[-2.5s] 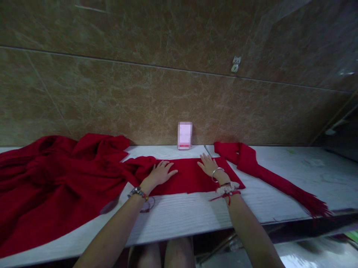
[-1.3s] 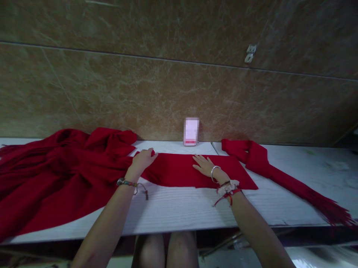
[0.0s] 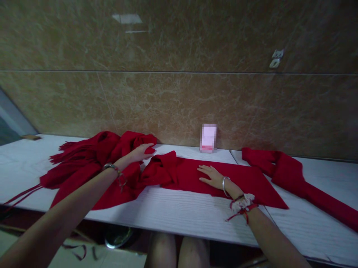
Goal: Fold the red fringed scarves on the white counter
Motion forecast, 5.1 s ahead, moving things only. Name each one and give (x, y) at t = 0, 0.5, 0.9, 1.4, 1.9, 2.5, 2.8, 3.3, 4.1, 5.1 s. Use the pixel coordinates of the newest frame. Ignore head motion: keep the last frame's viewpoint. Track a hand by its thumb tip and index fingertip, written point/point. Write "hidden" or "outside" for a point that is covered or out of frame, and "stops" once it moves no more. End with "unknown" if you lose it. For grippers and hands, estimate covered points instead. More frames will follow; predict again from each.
left hand: (153, 155)/(154, 146) (138, 143)/(142, 142) (166, 153)/(169, 148) (161, 167)/(170, 163) (165, 163)/(173, 161) (129, 140)/(135, 139) (147, 169)/(152, 155) (121, 159)/(137, 151) (153, 170)/(156, 173) (154, 180)/(156, 180)
right hand: (198, 179)/(195, 170) (199, 179)/(195, 170) (199, 178)/(195, 170) (199, 178)/(196, 170) (200, 178)/(196, 170) (199, 176)/(195, 169) (200, 178)/(196, 170) (204, 179)/(199, 171) (197, 191)/(194, 184) (202, 193)/(198, 194)

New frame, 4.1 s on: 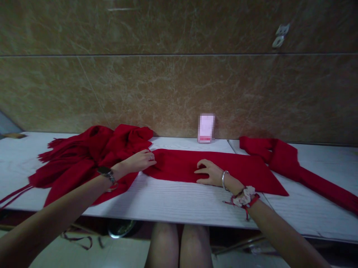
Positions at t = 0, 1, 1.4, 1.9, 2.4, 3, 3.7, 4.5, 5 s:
red fringed scarf: (179, 165) (178, 166) (184, 167) (184, 165) (182, 165) (183, 167) (188, 168) stops
left hand: (151, 163)/(155, 166) (153, 174)/(154, 173) (179, 180)/(182, 173) (178, 180)/(180, 177) (172, 177)/(173, 181) (182, 179)/(185, 167) (193, 168)/(192, 157) (190, 169)/(183, 154) (190, 170)/(183, 154)
right hand: (196, 181)/(193, 175) (201, 183)/(197, 184) (201, 181)/(200, 182) (199, 176)/(201, 177) (201, 182)/(201, 183) (200, 180)/(197, 164) (204, 173)/(207, 158) (195, 164)/(193, 155) (236, 161)/(234, 158)

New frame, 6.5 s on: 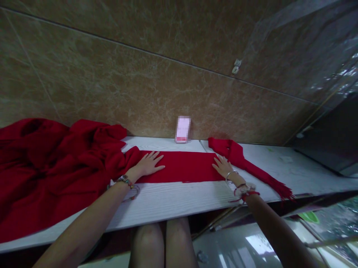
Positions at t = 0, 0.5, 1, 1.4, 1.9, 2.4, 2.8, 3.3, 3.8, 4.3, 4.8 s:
red fringed scarf: (168, 166) (167, 167) (161, 166) (153, 166) (152, 162) (154, 163) (155, 163) (152, 164) stops
left hand: (164, 167)/(163, 156) (166, 169)/(167, 160) (133, 150)/(133, 143) (68, 163)/(63, 147) (51, 137)/(65, 126) (64, 141)/(74, 137) (86, 149)/(96, 149) (67, 170)/(82, 167) (108, 180)/(115, 177) (105, 172)/(110, 174) (100, 176)/(108, 178)

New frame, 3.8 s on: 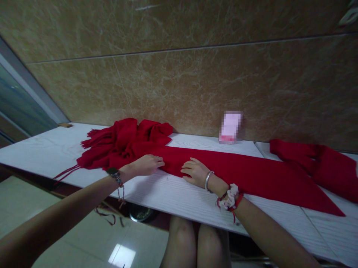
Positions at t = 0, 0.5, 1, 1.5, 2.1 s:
left hand: (158, 168)/(163, 167) (156, 162)/(159, 163) (153, 164)/(158, 166) (151, 164)/(155, 168) (169, 164)/(172, 157)
right hand: (183, 176)/(181, 174) (182, 178)/(179, 172) (186, 173)/(182, 172) (186, 172)/(181, 172) (184, 172)/(182, 165)

